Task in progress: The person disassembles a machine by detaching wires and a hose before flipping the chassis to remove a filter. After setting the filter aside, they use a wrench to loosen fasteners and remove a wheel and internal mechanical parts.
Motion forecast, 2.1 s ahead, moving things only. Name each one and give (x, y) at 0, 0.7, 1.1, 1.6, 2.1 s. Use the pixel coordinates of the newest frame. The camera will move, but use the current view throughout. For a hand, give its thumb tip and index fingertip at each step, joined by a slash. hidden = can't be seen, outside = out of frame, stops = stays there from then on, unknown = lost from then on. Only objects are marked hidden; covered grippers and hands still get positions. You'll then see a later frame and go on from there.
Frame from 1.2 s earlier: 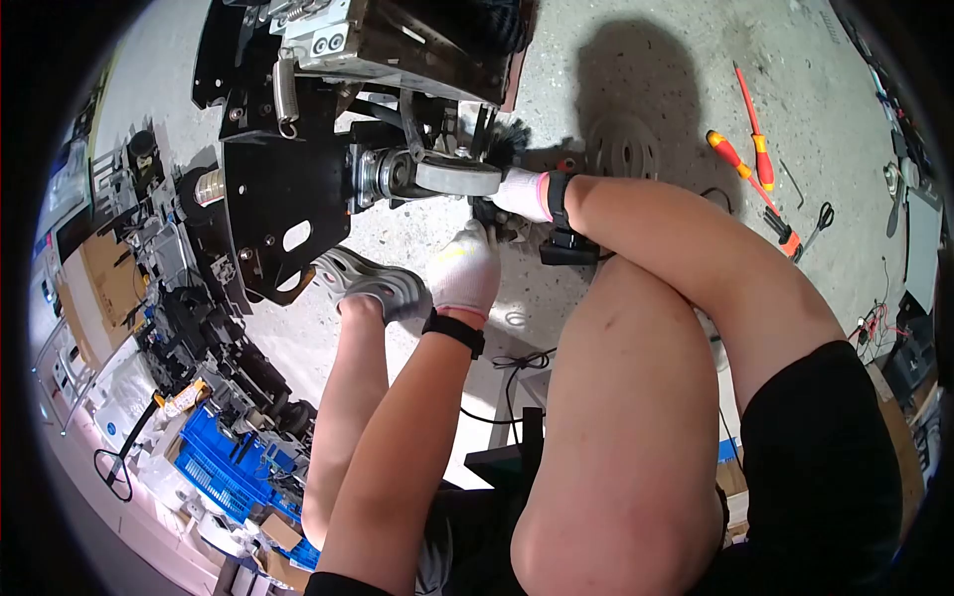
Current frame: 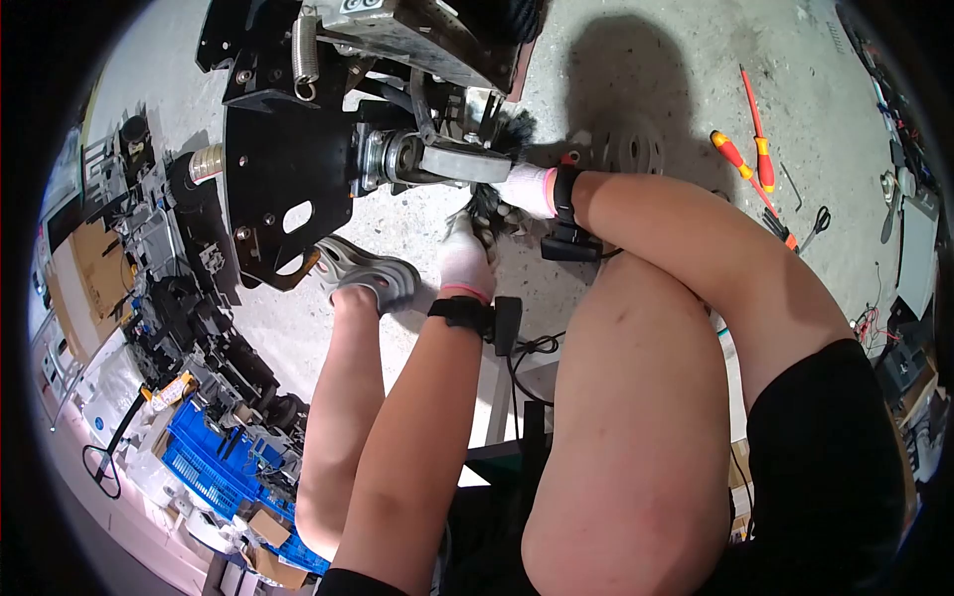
left hand: (462, 211)/(479, 220) (472, 222)/(457, 228) (476, 224)/(463, 233) (471, 222)/(458, 225) (476, 214)/(456, 224)
right hand: (489, 202)/(486, 208) (481, 186)/(484, 196) (483, 189)/(484, 200) (478, 181)/(482, 198) (519, 168)/(520, 165)

